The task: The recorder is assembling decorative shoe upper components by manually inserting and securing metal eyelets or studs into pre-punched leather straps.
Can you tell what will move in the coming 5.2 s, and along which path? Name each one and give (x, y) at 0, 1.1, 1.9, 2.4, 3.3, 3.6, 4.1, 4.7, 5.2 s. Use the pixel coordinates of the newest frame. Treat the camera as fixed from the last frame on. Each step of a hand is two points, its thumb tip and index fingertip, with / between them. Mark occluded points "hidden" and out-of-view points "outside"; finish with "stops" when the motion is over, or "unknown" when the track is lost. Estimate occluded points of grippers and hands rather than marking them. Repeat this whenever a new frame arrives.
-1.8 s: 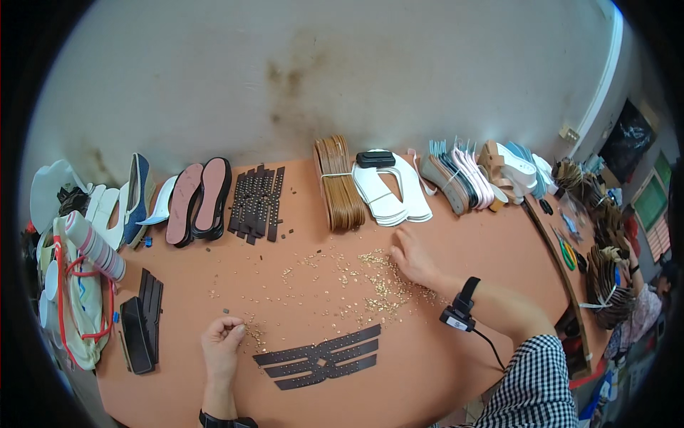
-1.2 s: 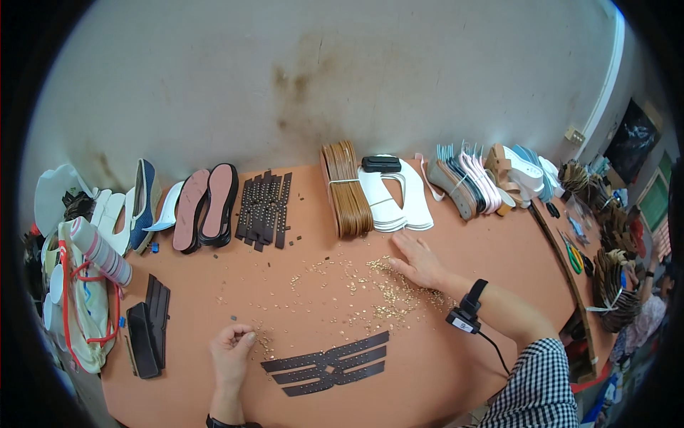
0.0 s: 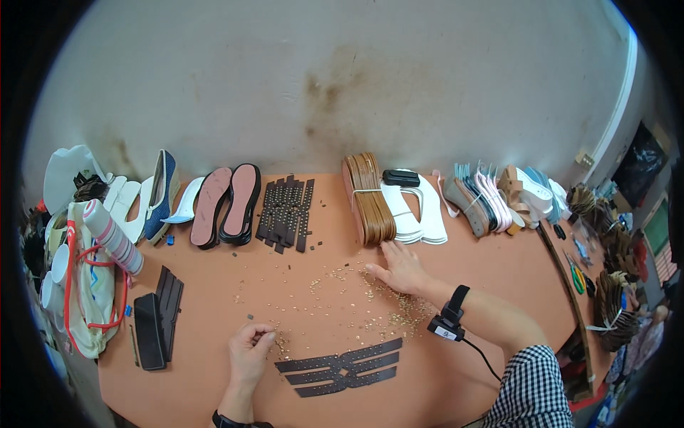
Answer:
right hand: (369, 267)/(385, 242) (357, 279)/(377, 245) (347, 266)/(374, 243) (345, 281)/(366, 248) (340, 291)/(360, 255) (329, 296)/(346, 256) (315, 309)/(331, 269) (381, 276)/(387, 255) (373, 274)/(373, 273)

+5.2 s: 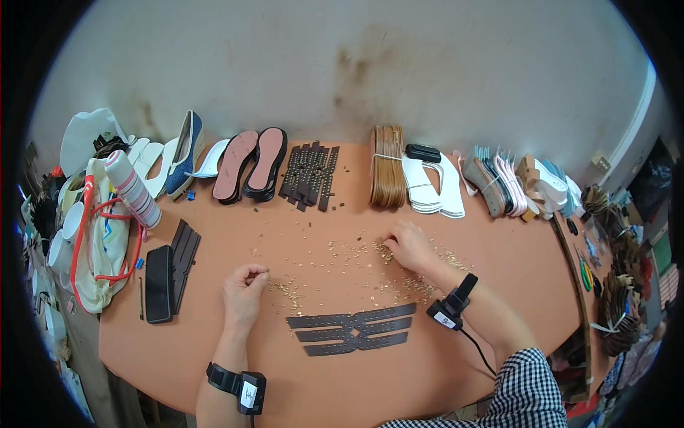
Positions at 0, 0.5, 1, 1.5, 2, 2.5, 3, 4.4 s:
left hand: (265, 274)/(266, 271) (266, 276)/(265, 273) (286, 287)/(285, 283) (318, 319)/(319, 310) (317, 315)/(317, 307) (316, 314)/(316, 308) (312, 313)/(313, 308) (316, 323)/(318, 316)
right hand: (390, 241)/(389, 240) (389, 244)/(385, 241) (391, 257)/(393, 252) (388, 308)/(390, 303) (388, 311)/(391, 306) (381, 311)/(385, 306) (378, 316)/(383, 309) (442, 234)/(443, 233)

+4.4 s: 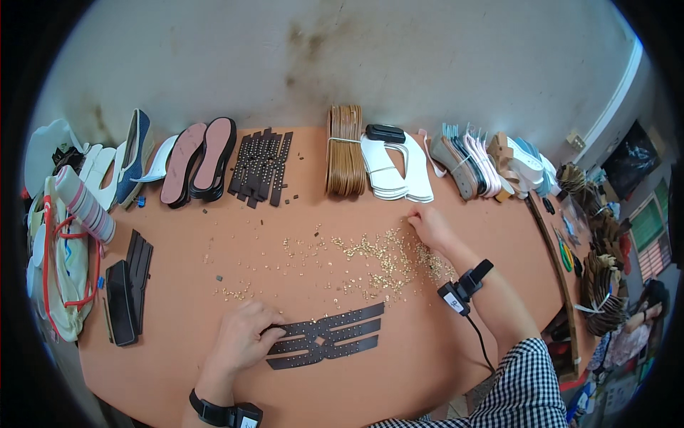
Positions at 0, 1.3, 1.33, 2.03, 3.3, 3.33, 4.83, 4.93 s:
right hand: (410, 220)/(410, 219) (372, 309)/(374, 303) (372, 311)/(373, 305) (368, 321)/(369, 313) (364, 317)/(365, 311) (364, 317)/(365, 311) (412, 230)/(412, 228) (413, 228)/(413, 226)

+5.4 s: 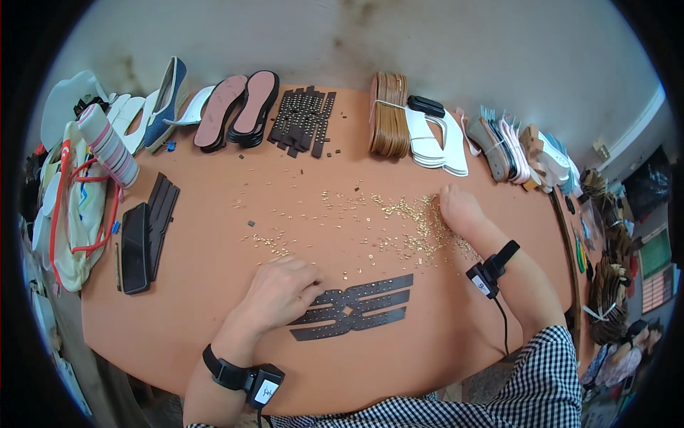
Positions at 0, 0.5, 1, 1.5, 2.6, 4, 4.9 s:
right hand: (448, 201)/(449, 197) (449, 199)/(449, 197) (446, 197)/(447, 199) (400, 277)/(402, 273) (397, 279)/(399, 273) (408, 202)/(412, 198) (410, 196)/(408, 195)

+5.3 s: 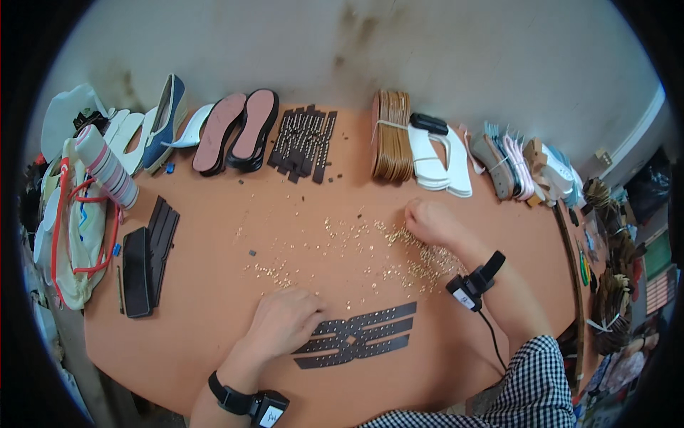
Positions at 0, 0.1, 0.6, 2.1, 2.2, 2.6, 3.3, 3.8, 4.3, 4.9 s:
right hand: (414, 219)/(415, 219) (415, 218)/(417, 217) (382, 309)/(384, 304) (383, 313)/(384, 308) (383, 316)/(383, 309) (378, 313)/(380, 306) (407, 243)/(408, 242) (412, 219)/(413, 217) (411, 216)/(417, 215) (398, 307)/(398, 301)

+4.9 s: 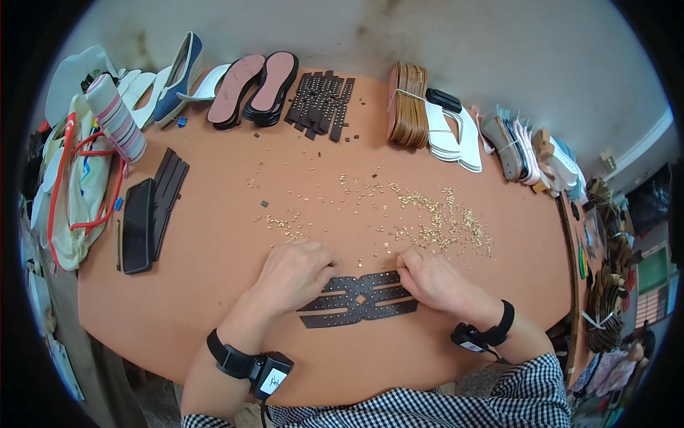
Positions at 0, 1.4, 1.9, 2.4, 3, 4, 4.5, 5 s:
left hand: (329, 268)/(328, 263) (327, 273)/(326, 268) (330, 271)/(329, 266) (328, 268)/(327, 262) (330, 268)/(328, 263) (336, 298)/(337, 287) (338, 297)/(337, 288) (339, 295)/(341, 283)
right hand: (405, 271)/(405, 265) (393, 274)/(396, 271) (397, 274)/(399, 271) (394, 272)/(398, 271) (395, 275)/(400, 275) (444, 214)/(443, 211) (442, 194)/(442, 194) (445, 194)/(447, 192)

